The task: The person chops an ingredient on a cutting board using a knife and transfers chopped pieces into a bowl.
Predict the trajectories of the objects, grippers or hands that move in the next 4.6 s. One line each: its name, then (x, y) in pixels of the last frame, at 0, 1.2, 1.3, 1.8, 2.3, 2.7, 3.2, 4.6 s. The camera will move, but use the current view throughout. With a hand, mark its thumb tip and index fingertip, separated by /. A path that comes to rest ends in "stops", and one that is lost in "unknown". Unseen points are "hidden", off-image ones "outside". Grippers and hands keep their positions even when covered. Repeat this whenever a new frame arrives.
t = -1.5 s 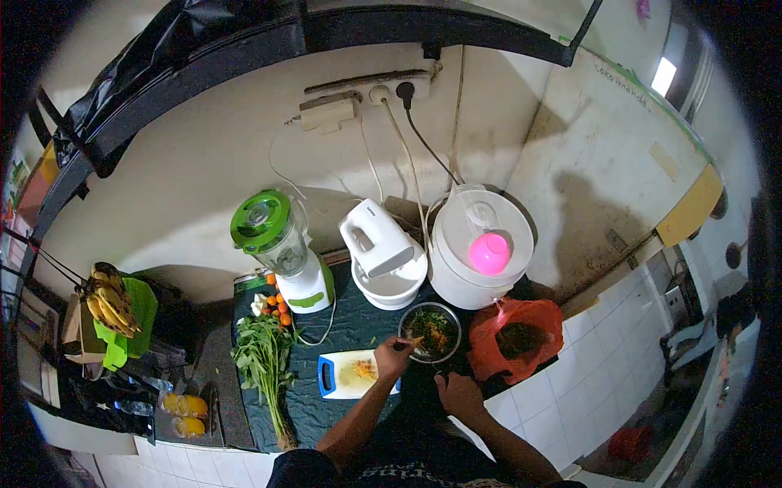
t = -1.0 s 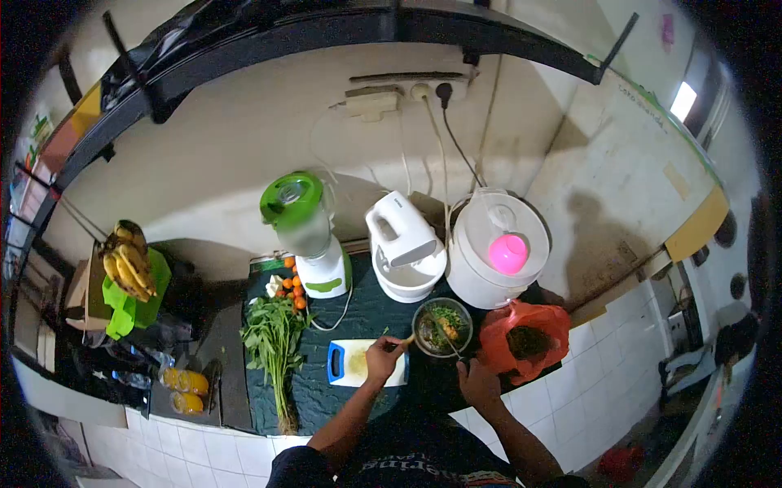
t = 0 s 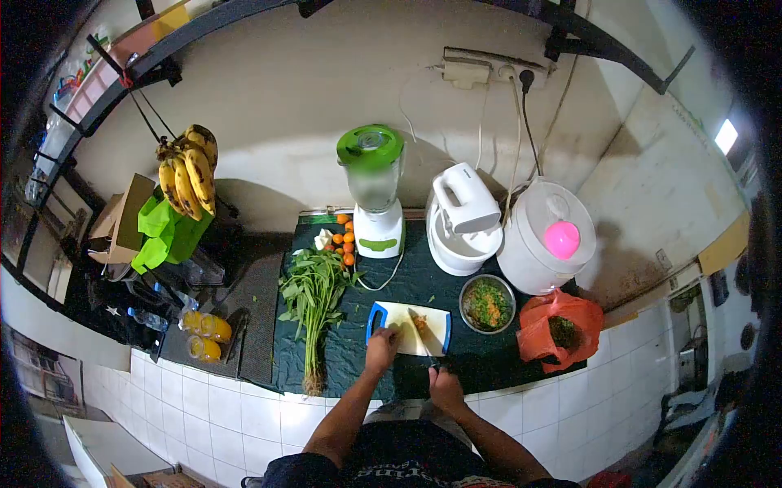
kitchen knife with dark handle: (424, 345) (412, 333) (412, 330) (411, 332) (411, 330) (410, 336) (411, 332) (409, 339)
right hand: (432, 368)/(439, 377) (416, 355)/(426, 357) (415, 349)/(424, 351) (414, 355)/(422, 361) (413, 350)/(422, 354) (413, 358)/(423, 364) (415, 353)/(425, 357) (411, 363)/(423, 368)

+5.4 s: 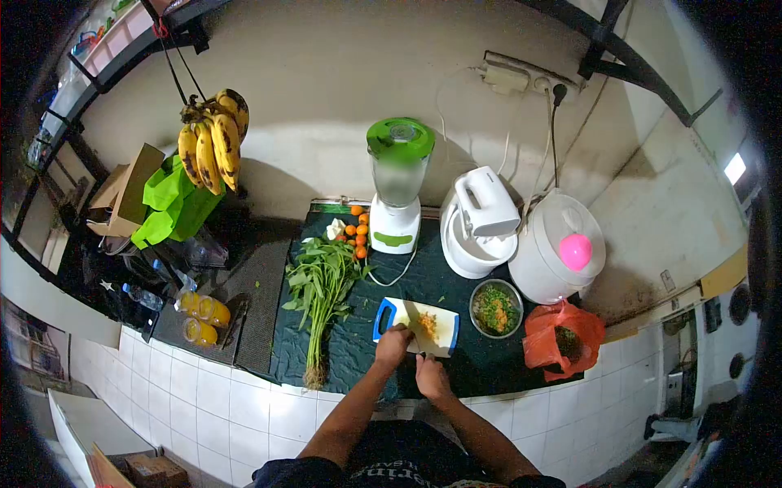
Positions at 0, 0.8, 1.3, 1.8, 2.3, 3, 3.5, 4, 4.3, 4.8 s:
right hand: (419, 355)/(428, 362) (416, 357)/(424, 362) (425, 358)/(432, 365) (415, 358)/(424, 361) (418, 373)/(426, 374) (419, 368)/(428, 375) (414, 356)/(422, 361) (423, 365)/(431, 371) stops

